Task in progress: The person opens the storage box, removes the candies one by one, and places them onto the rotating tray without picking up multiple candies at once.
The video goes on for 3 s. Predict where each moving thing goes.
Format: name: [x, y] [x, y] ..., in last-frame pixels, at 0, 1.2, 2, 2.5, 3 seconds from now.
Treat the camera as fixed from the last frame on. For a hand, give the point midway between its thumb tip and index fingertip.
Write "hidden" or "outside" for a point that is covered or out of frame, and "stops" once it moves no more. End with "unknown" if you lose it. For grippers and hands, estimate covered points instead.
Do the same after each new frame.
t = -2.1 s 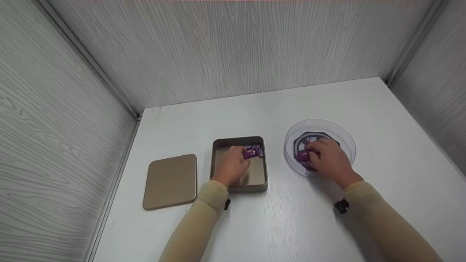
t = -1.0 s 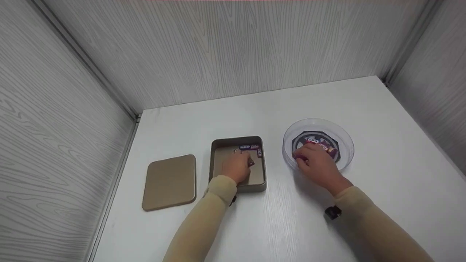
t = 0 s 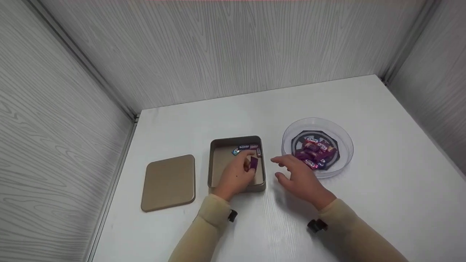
purple wrapped candy: [253, 163] [266, 167] [311, 145] [313, 145] hidden
left hand: [251, 157] [267, 160] [250, 157] [242, 153] [239, 151]
right hand: [271, 163] [267, 164] [315, 144] [311, 143] [299, 146]

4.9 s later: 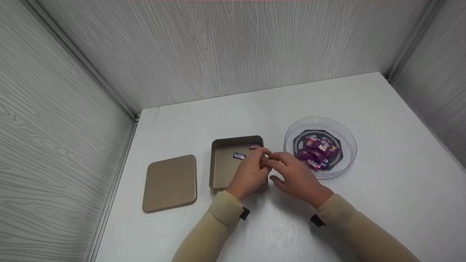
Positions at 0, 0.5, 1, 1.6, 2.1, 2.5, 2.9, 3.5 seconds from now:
light blue wrapped candy: hidden hidden [289, 162] [319, 149] [318, 151] [318, 152] [316, 153] hidden
dark blue wrapped candy: [239, 156] [239, 156] [239, 156] [239, 156] [243, 157] [243, 159] [243, 170] [243, 166]
left hand: [267, 156] [273, 161] [266, 159] [246, 156] [241, 157] [240, 159] [237, 164] [239, 163]
right hand: [264, 164] [267, 167] [284, 159] [316, 147] [316, 147] [312, 146] [307, 150] [298, 155]

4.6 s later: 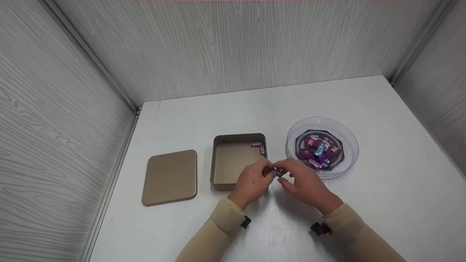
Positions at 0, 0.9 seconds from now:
dark blue wrapped candy: [277, 172] [305, 156]
left hand: [271, 168] [247, 159]
right hand: [273, 169] [304, 153]

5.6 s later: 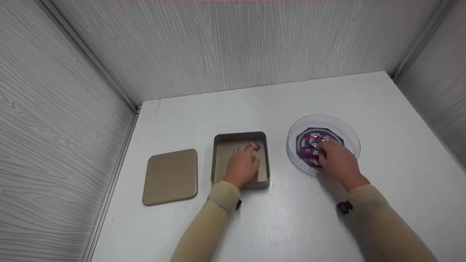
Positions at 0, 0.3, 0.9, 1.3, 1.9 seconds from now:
small maroon wrapped candy: [255, 146] [254, 144] hidden hidden [260, 159]
left hand: [254, 149] [255, 148] [251, 153] [248, 158] [260, 157]
right hand: [316, 149] [316, 148] [311, 152] [307, 156] [287, 164]

